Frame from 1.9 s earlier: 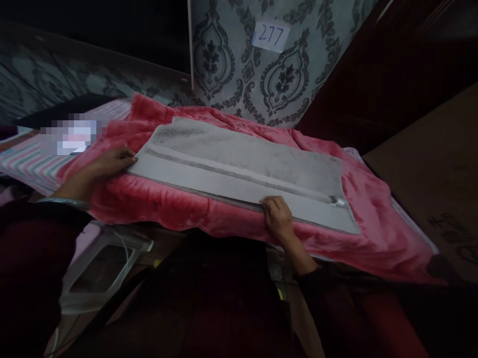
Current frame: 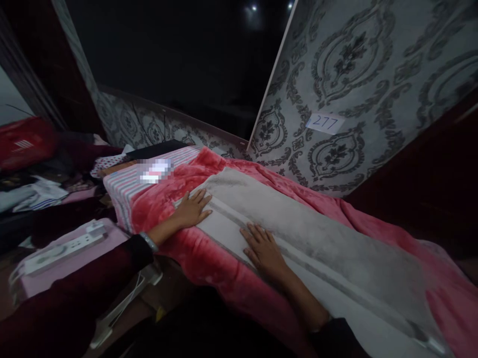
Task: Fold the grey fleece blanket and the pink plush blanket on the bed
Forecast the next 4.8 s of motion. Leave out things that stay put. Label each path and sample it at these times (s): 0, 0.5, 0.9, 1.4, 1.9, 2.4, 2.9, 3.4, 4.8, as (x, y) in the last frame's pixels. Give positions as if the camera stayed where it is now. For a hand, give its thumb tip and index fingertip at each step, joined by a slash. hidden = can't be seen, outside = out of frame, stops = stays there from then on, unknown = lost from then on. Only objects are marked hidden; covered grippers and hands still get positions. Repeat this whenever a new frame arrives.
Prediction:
grey fleece blanket: (288, 242) (271, 237) (257, 227) (255, 228) (258, 224) (282, 229) (282, 229) (282, 229) (282, 220)
left hand: (209, 210)/(211, 197) (210, 215)/(215, 201) (210, 218)/(216, 201) (210, 219)/(217, 200) (209, 217)/(214, 201) (209, 217)/(213, 201) (210, 213)/(212, 200) (222, 209)/(224, 198) (290, 202)/(284, 193)
right hand: (246, 248)/(240, 231) (244, 185)/(239, 182) (230, 174)/(230, 172) (232, 170)/(232, 173) (229, 176)/(229, 172) (231, 177)/(228, 171) (248, 198)/(246, 189) (285, 235)/(283, 220) (460, 316)/(448, 304)

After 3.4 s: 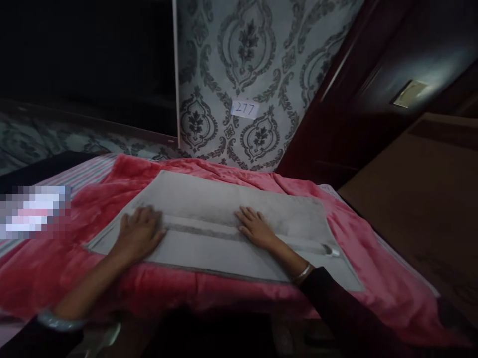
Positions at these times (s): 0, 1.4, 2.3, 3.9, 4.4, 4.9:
left hand: (165, 229)/(166, 213) (235, 194)/(228, 186) (233, 195)/(228, 186) (215, 191)/(213, 183) (175, 176)/(171, 175) (186, 178)/(179, 177)
right hand: (237, 227)/(233, 213) (343, 231)/(338, 226) (342, 234)/(337, 230) (292, 202)/(294, 196) (293, 202)/(296, 196) (291, 200)/(292, 194)

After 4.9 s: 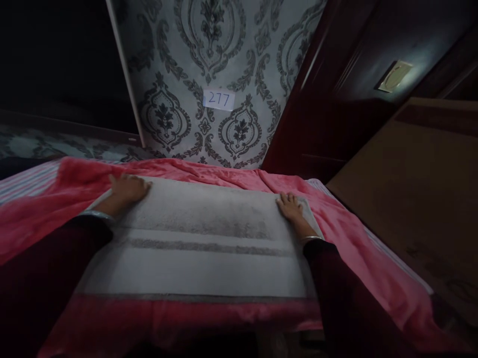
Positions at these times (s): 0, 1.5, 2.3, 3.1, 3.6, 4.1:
grey fleece blanket: (209, 229) (206, 229) (201, 227) (220, 233) stops
left hand: (154, 184)/(148, 182) (124, 180)/(118, 183) (164, 206)/(169, 193) (85, 223)/(86, 219) (87, 227)/(80, 228) (105, 229)/(105, 213)
right hand: (277, 201)/(278, 193) (304, 202)/(306, 203) (270, 226)/(270, 212) (306, 245)/(304, 231) (323, 246)/(322, 240) unknown

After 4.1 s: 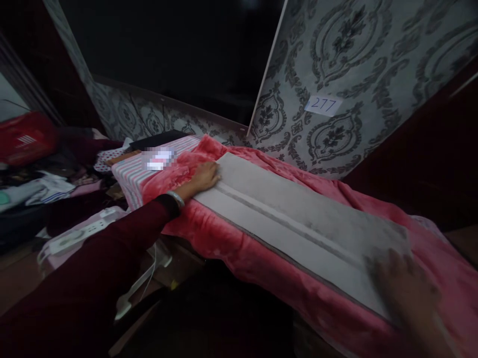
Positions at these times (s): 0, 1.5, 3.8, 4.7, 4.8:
grey fleece blanket: (291, 211) (284, 215) (314, 226) (305, 222) (309, 222)
left hand: (218, 177)/(217, 168) (240, 167)/(239, 160) (268, 211)/(275, 197) (245, 179)/(242, 176) (246, 179)/(244, 176)

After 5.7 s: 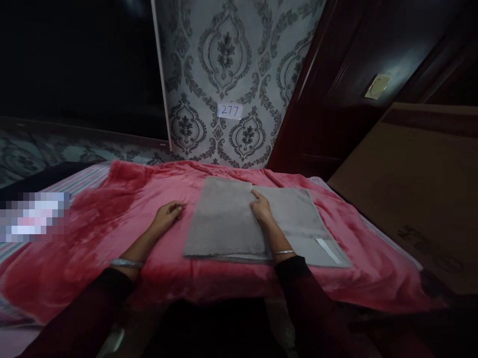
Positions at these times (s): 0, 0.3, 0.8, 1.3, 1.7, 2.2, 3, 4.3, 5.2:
left hand: (185, 208)/(185, 206) (184, 208)/(185, 207) (184, 209)/(185, 208) (184, 210)/(185, 210) (183, 209)/(186, 209) (227, 232)/(229, 215) (249, 198)/(252, 192) (212, 195)/(207, 185) (212, 198)/(208, 185)
right hand: (249, 206)/(248, 192) (253, 212)/(254, 199) (255, 217)/(256, 201) (256, 205)/(253, 194) (254, 209)/(259, 198) (260, 217)/(255, 206) (230, 227)/(233, 212) (256, 196)/(259, 187) (238, 198)/(244, 190)

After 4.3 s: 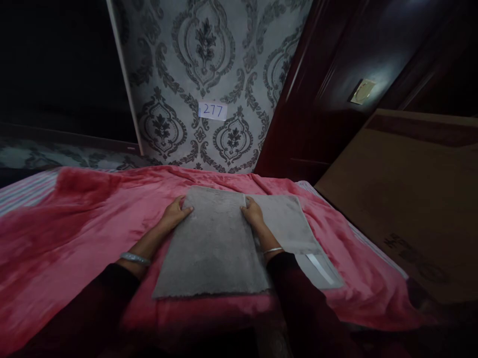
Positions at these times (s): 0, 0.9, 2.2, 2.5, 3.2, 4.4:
grey fleece blanket: (243, 237) (242, 238) (241, 230) (203, 243) (210, 240) (207, 231)
right hand: (243, 207)/(246, 197) (223, 210)/(230, 199) (237, 249)/(218, 219) (155, 300)/(152, 266) (170, 304)/(175, 266) (288, 250)/(289, 240)

